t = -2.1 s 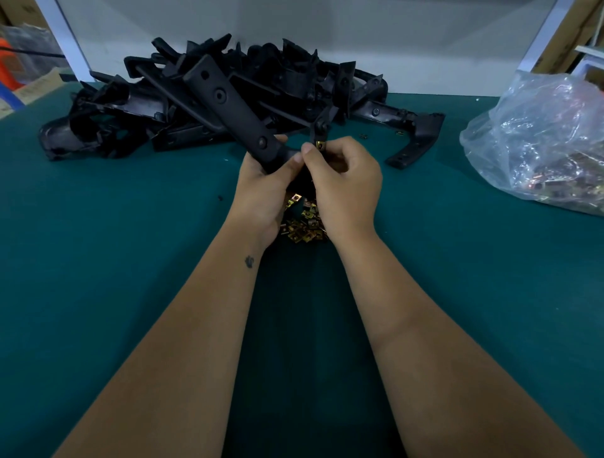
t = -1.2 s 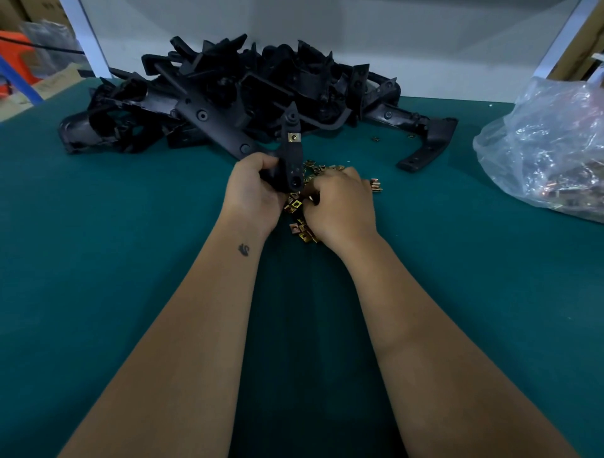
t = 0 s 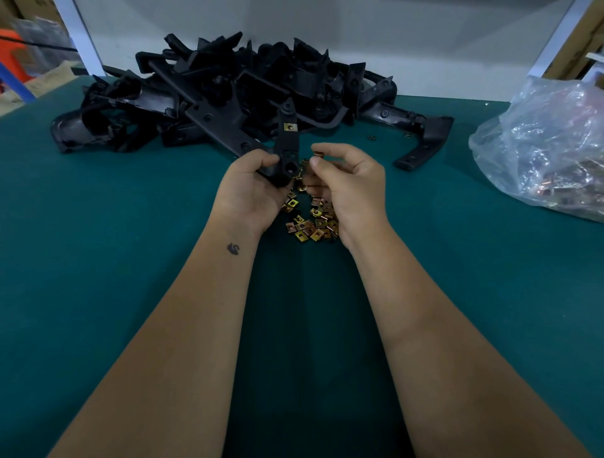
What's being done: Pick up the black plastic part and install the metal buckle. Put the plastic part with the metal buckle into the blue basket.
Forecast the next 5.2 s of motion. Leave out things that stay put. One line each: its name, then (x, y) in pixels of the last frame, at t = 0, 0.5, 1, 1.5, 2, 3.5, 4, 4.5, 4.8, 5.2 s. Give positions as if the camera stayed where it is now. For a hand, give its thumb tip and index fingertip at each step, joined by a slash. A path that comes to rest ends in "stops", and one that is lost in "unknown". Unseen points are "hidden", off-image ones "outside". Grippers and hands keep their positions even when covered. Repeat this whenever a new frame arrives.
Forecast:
black angled plastic part: (243, 144) (249, 141) (255, 137) (258, 136) (267, 138) (478, 195) outside outside outside hidden
brass-colored metal buckle: (291, 127) (298, 125) (306, 124) (310, 115) (319, 115) (550, 154) hidden hidden hidden hidden
brass-colored metal buckle: (318, 154) (318, 152) (315, 157) (327, 145) (330, 148) (570, 188) hidden hidden hidden hidden
left hand: (280, 162)/(285, 142) (293, 159)/(281, 138) (299, 160)/(285, 127) (306, 159)/(300, 137) (310, 161)/(307, 142) (452, 169)/(446, 167) outside outside outside outside
right hand: (311, 164)/(310, 151) (313, 161)/(314, 150) (314, 156)/(320, 155) (305, 154)/(327, 137) (316, 150)/(340, 113) (525, 207)/(542, 213) outside outside outside outside

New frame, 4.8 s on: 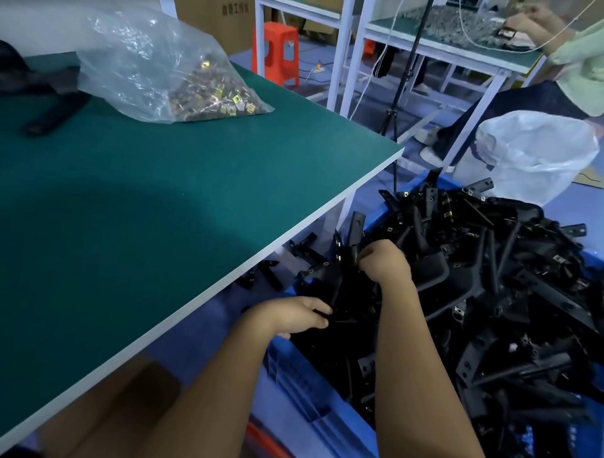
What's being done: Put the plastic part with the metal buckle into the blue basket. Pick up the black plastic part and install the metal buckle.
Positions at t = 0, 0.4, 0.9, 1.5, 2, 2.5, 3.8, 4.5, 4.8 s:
black angled plastic part: (62, 106) (62, 106) (62, 106) (60, 98) (35, 93) outside outside stops
left hand: (327, 318)/(333, 310) (344, 209)/(359, 221) (55, 174)/(71, 186) outside outside outside outside outside outside
right hand: (368, 262)/(359, 263) (400, 161)/(399, 144) (77, 134)/(57, 132) (2, 136)/(11, 112) (50, 120)/(60, 109) outside outside outside outside

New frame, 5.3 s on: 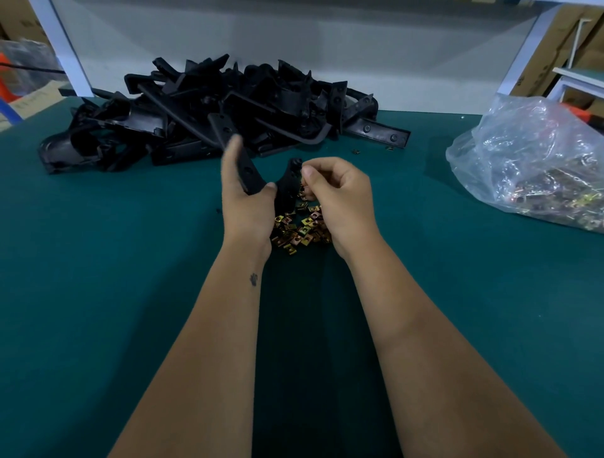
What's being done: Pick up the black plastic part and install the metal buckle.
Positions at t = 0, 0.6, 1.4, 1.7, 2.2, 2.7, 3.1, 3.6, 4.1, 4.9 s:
black angled plastic part: (249, 176) (256, 161) (253, 160) (256, 161) (250, 161) (252, 162) (260, 161) (226, 158) (259, 166) (260, 160)
brass-colored metal buckle: (302, 167) (303, 166) (302, 166) (304, 169) (303, 168) (304, 171) (303, 179) (353, 159) (316, 162) (312, 166)
left hand: (273, 188)/(246, 136) (298, 173)/(303, 174) (303, 172)/(303, 169) (299, 175)/(302, 173) (300, 173)/(298, 173) (305, 174)/(299, 164) (306, 181)/(306, 168) (268, 168)/(262, 154) (287, 177)/(293, 163) (302, 183)/(300, 162)
right hand: (306, 172)/(301, 167) (303, 176)/(309, 173) (304, 175)/(300, 166) (308, 174)/(305, 169) (308, 175)/(305, 170) (310, 178)/(308, 173) (306, 184)/(306, 178) (352, 171)/(355, 162) (316, 172)/(313, 165) (312, 172)/(311, 173)

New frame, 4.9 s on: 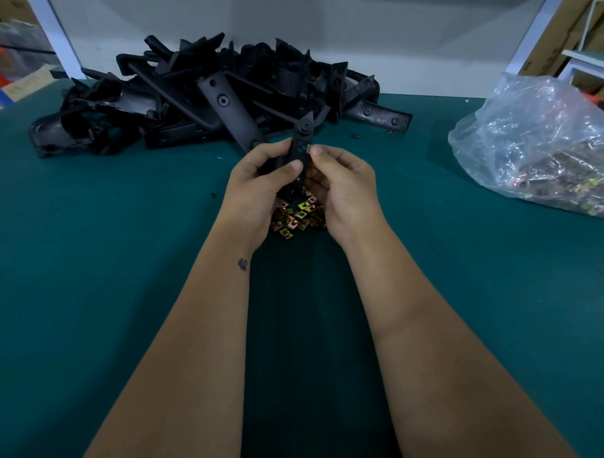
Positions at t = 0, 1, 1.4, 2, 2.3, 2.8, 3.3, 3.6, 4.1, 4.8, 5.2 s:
black angled plastic part: (255, 142) (255, 142) (218, 149) (225, 147) (205, 152) (224, 157) (229, 153) (232, 147) (235, 143) (240, 142) (243, 145)
brass-colored metal buckle: (309, 148) (306, 148) (260, 134) (249, 121) (228, 116) (263, 125) (268, 122) (275, 124) (279, 125) (286, 125) (291, 122)
brass-colored metal buckle: hidden hidden hidden hidden (267, 174) (304, 149) (310, 145) (303, 155) (297, 156) (299, 157) (306, 152)
left hand: (299, 166)/(297, 144) (304, 174)/(300, 153) (266, 150)/(262, 138) (244, 135)/(268, 148) (233, 131)/(242, 133) (275, 159)/(268, 135) (277, 159)/(270, 127) (281, 163)/(273, 125) (282, 167)/(277, 123) (285, 168)/(283, 125) (298, 167)/(287, 128)
right hand: (308, 154)/(308, 156) (303, 156)/(302, 163) (269, 151)/(263, 139) (258, 180)/(257, 176) (271, 179)/(268, 179) (306, 159)/(299, 141) (309, 159)/(309, 150) (304, 160)/(307, 152) (296, 162)/(297, 145) (300, 161)/(305, 143) (304, 153)/(312, 137)

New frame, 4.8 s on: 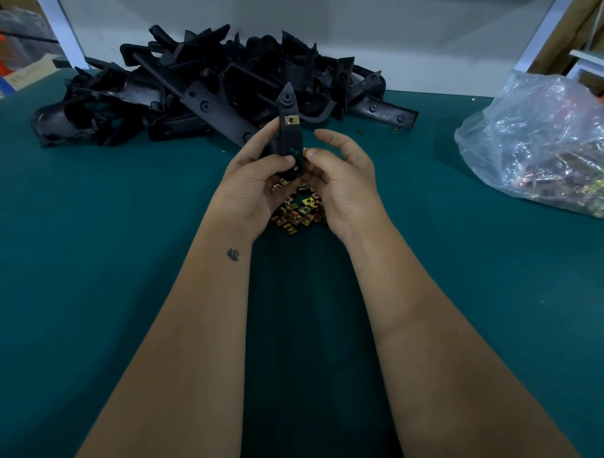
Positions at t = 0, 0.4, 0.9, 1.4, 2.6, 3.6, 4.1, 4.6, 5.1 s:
black angled plastic part: (245, 135) (248, 138) (249, 136) (249, 134) (237, 144) (239, 151) (241, 157) (320, 155) outside
brass-colored metal buckle: (292, 119) (297, 116) (301, 117) (301, 114) (289, 117) (282, 114) (283, 115) (382, 123) outside
brass-colored metal buckle: (305, 151) (312, 146) hidden hidden (305, 148) (303, 143) (305, 142) (397, 155) outside
left hand: (290, 162)/(289, 118) (303, 161)/(293, 122) (307, 163)/(292, 123) (308, 162)/(293, 123) (284, 143)/(288, 125) (279, 143)/(285, 123) (282, 143)/(290, 125) (340, 178)/(363, 159) outside
right hand: (305, 155)/(310, 137) (309, 148)/(318, 131) (310, 153)/(323, 140) (305, 149)/(323, 141) (290, 151)/(304, 170) (285, 151)/(314, 135) (291, 151)/(304, 144) (374, 157)/(390, 150) outside

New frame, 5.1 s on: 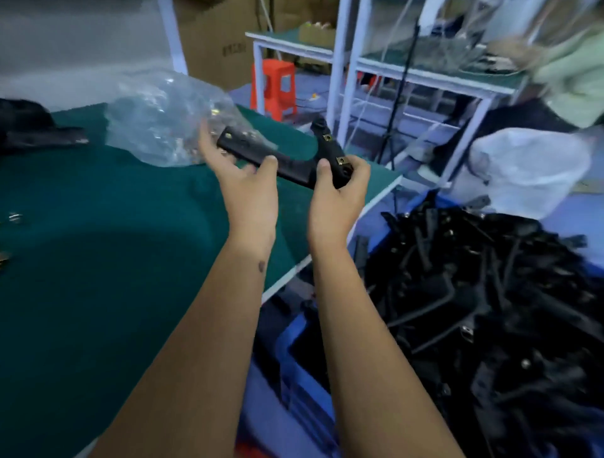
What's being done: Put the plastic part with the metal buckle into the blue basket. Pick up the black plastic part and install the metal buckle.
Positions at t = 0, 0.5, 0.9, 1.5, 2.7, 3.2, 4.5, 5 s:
black angled plastic part: (291, 167) (398, 276) (382, 297) hidden hidden hidden hidden hidden
left hand: (269, 163)/(210, 123) (377, 290)/(378, 278) (352, 317)/(359, 297) (157, 167)/(199, 169) outside outside outside outside
right hand: (326, 162)/(335, 162) (420, 252)/(423, 243) (405, 270)/(398, 260) (227, 170)/(219, 156) outside outside outside outside

